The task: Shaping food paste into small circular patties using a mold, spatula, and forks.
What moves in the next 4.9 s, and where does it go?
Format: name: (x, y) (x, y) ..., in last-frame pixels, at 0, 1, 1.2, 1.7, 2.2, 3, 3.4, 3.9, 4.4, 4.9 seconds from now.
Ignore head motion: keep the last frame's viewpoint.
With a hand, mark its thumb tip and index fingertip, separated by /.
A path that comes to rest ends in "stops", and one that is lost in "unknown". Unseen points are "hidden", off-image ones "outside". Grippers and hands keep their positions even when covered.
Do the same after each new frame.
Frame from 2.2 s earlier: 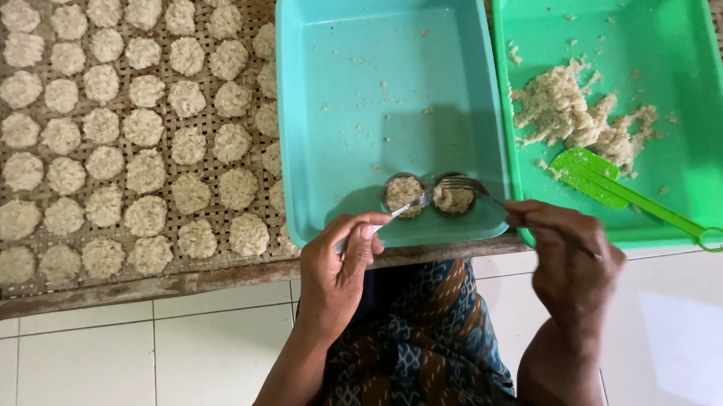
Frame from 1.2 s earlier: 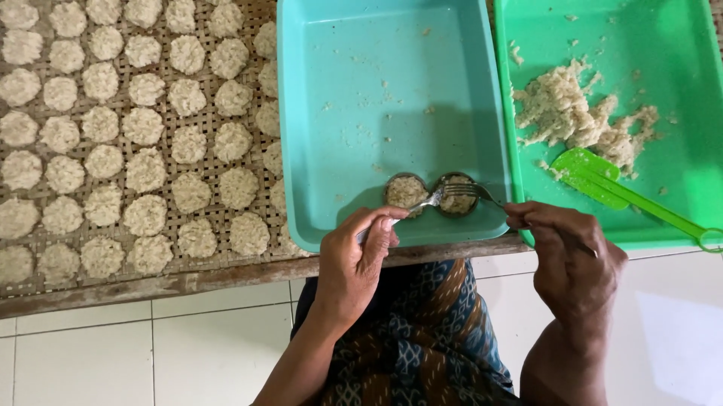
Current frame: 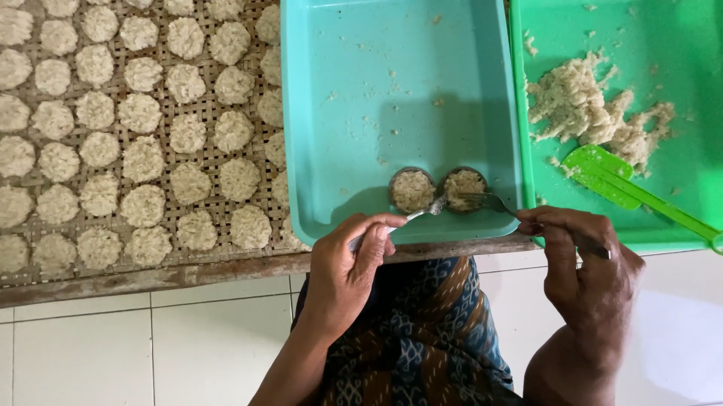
shiny silver fork: (401, 221) (405, 219) (409, 218) (416, 226) (408, 228) (392, 221) (412, 223) (423, 206) (411, 203) (406, 208)
darker metal fork: (529, 220) (520, 207) (541, 217) (532, 220) (538, 223) (528, 224) (544, 205) (551, 201) (539, 203) (522, 201)
left hand: (387, 231)/(401, 221) (396, 228)/(408, 217) (394, 229)/(408, 219) (408, 238)/(418, 226) (392, 239)/(405, 229) (371, 231)/(391, 219) (402, 232)/(414, 220) (415, 214)/(426, 205) (398, 210)/(413, 203) (395, 217)/(407, 205)
right hand: (552, 221)/(547, 216) (545, 209)/(549, 203) (561, 212)/(561, 207) (553, 223)/(555, 219) (560, 226)/(559, 217) (549, 225)/(548, 218) (567, 206)/(556, 197) (572, 209)/(570, 198) (559, 209)/(560, 205) (538, 204)/(532, 200)

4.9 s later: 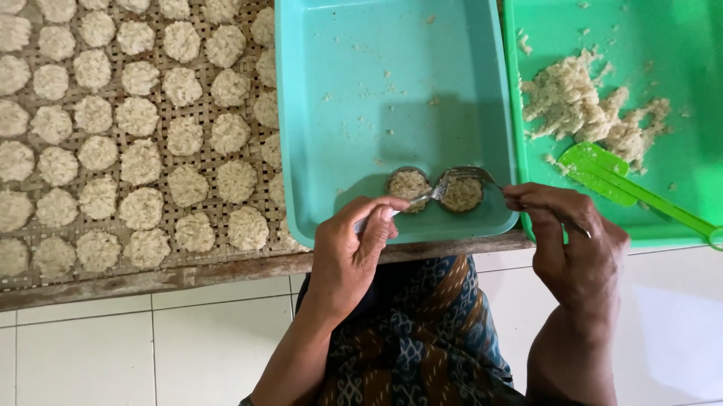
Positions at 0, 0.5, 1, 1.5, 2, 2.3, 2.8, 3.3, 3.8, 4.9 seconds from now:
shiny silver fork: (403, 208) (398, 217) (398, 217) (399, 218) (407, 206) (412, 207) (408, 219) (395, 223) (378, 216) (386, 207)
darker metal fork: (520, 200) (523, 202) (527, 206) (527, 186) (533, 193) (512, 190) (538, 207) (536, 209) (525, 189) (526, 202)
left hand: (392, 216)/(404, 204) (387, 227)/(399, 215) (387, 226)/(400, 214) (389, 227)/(399, 215) (401, 213)/(413, 204) (406, 215)/(417, 206) (400, 229)/(409, 216) (379, 233)/(395, 222) (362, 224)/(381, 213) (373, 214)/(390, 202)
right hand: (536, 202)/(530, 199) (541, 204)/(537, 202) (550, 204)/(539, 197) (550, 172)/(548, 168) (553, 179)/(550, 178) (530, 187)/(529, 179) (558, 207)/(554, 202) (560, 206)/(556, 201) (548, 186)/(541, 180) (556, 208)/(556, 199)

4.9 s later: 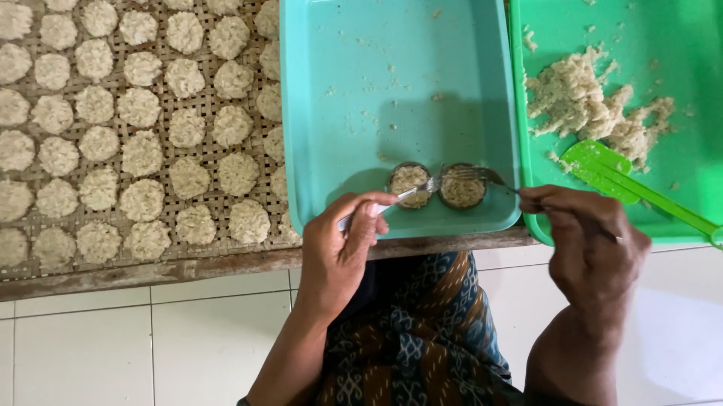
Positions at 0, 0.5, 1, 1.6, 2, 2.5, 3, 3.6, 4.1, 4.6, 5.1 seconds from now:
shiny silver fork: (389, 203) (380, 205) (382, 207) (413, 219) (410, 216) (413, 228) (372, 202) (333, 162) (339, 164) (347, 160) (349, 157)
darker metal fork: (528, 200) (522, 203) (528, 198) (539, 206) (537, 187) (407, 230) (355, 214) (303, 206) (307, 205) stops
dark ring mold: (410, 185) (410, 185) (410, 185) (410, 185) (410, 185) (410, 185) (410, 185) (410, 185) (414, 181) (419, 177) (422, 128)
left hand: (375, 210)/(393, 199) (363, 214)/(381, 204) (366, 216)/(382, 206) (398, 228)/(411, 215) (393, 221)/(409, 206) (384, 235)/(415, 223) (343, 218)/(367, 214) (301, 205)/(327, 211) (302, 204)/(332, 204) (308, 203)/(334, 198) (307, 203)/(333, 207)
right hand: (556, 206)/(557, 197) (546, 200)/(538, 194) (551, 196)/(544, 190) (563, 203)/(564, 197) (566, 208)/(570, 221) (401, 301)/(391, 287) (392, 284)/(373, 267) (413, 152)/(406, 156) (428, 159)/(417, 154) (427, 156)/(425, 153) (429, 103)/(425, 101)

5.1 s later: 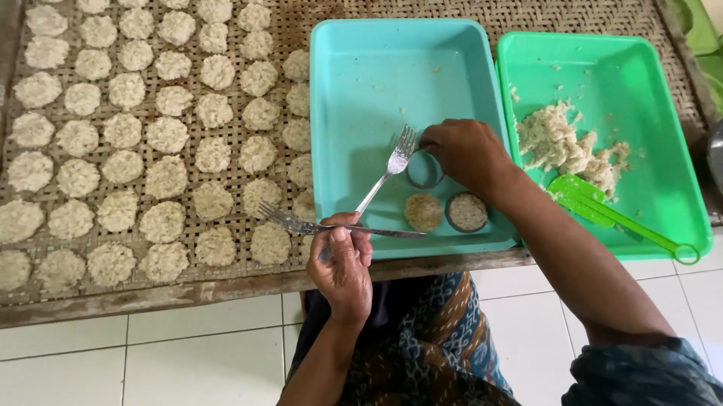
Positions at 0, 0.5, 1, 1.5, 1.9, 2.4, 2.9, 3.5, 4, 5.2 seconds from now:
dark ring mold: (467, 212) (467, 212) (467, 212) (467, 213) (467, 214) (469, 215) (475, 168) (460, 171) (462, 174) (455, 176)
right hand: (430, 147)/(426, 145) (433, 148)/(424, 150) (434, 139)/(431, 143) (475, 195)/(468, 194) (475, 194)/(468, 187) (478, 201)/(470, 183) (477, 143)/(479, 148) (477, 138)/(470, 149) (471, 141)/(469, 155) (608, 169)/(603, 142)

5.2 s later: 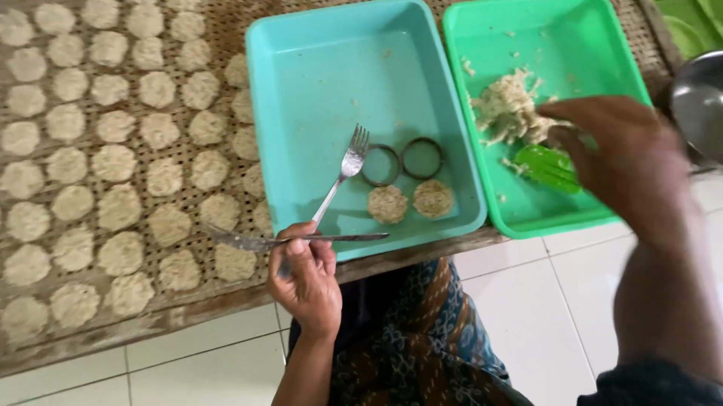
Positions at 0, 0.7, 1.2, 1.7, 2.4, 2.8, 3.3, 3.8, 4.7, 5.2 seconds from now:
shiny silver fork: (332, 192) (367, 199) (379, 199) (369, 202) (354, 204) (330, 204) (329, 218) (329, 218) (338, 216) (341, 212)
darker metal fork: (297, 240) (324, 243) (337, 243) (328, 244) (314, 247) (290, 248) (306, 244) (309, 234) (318, 228) (314, 231)
green plastic spatula: (587, 186) (623, 177) (638, 160) (620, 165) (645, 184) (598, 164) (441, 164) (437, 164) (436, 161) (450, 164)
lump of pale food paste: hidden hidden hidden (557, 150) (572, 161) (513, 134) (369, 159) (368, 162) stops
left hand: (300, 242)/(312, 232) (332, 248)/(344, 253) (342, 247)/(353, 255) (333, 248)/(344, 256) (320, 251)/(334, 250) (293, 250)/(310, 248) (312, 248)/(321, 234) (317, 238)/(328, 230) (327, 232)/(338, 226) (324, 235)/(335, 226)
right hand: (557, 138)/(548, 111) (637, 188)/(640, 178) (663, 168)/(633, 148) (628, 176)/(611, 153) (655, 189)/(637, 170) (596, 173)/(583, 144) (449, 175)/(429, 149) (446, 177)/(428, 151) (444, 171)/(428, 143) (467, 168)/(439, 143)

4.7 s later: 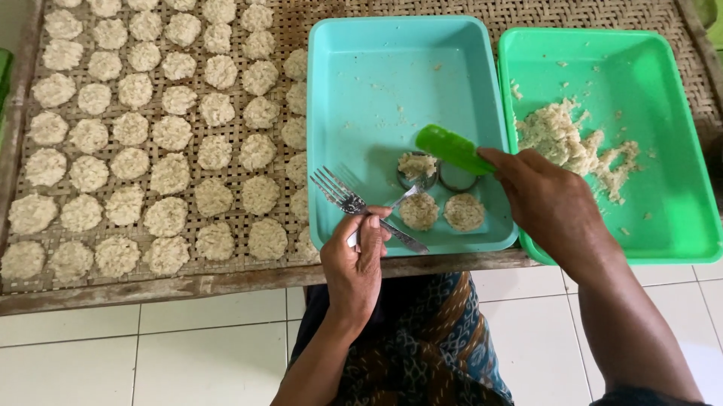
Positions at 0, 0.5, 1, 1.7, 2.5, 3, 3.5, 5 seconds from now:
shiny silver fork: (391, 208) (394, 204) (400, 206) (402, 207) (394, 212) (399, 214) (400, 217) (436, 189)
darker metal fork: (369, 217) (366, 219) (370, 222) (372, 227) (363, 228) (368, 230) (370, 232) (416, 193)
green plastic spatula: (491, 169) (503, 174) (713, 200) (658, 218) (664, 182) (669, 197) (657, 175) (529, 181)
lump of pale food paste: (617, 168) (617, 168) (617, 168) (625, 163) (620, 135) (631, 149) (632, 129) (477, 160)
left hand: (379, 221)/(388, 217) (375, 224)/(386, 217) (378, 226)/(390, 221) (379, 231)/(390, 224) (373, 235)/(383, 229) (377, 237)/(386, 232) (377, 239)/(385, 234) (427, 199)/(436, 196)
right hand: (498, 180)/(485, 151) (520, 181)/(495, 153) outside/(716, 184) (661, 222)/(666, 217) (668, 187)/(663, 173) (669, 197)/(676, 195) (657, 181)/(661, 171) (543, 175)/(532, 166)

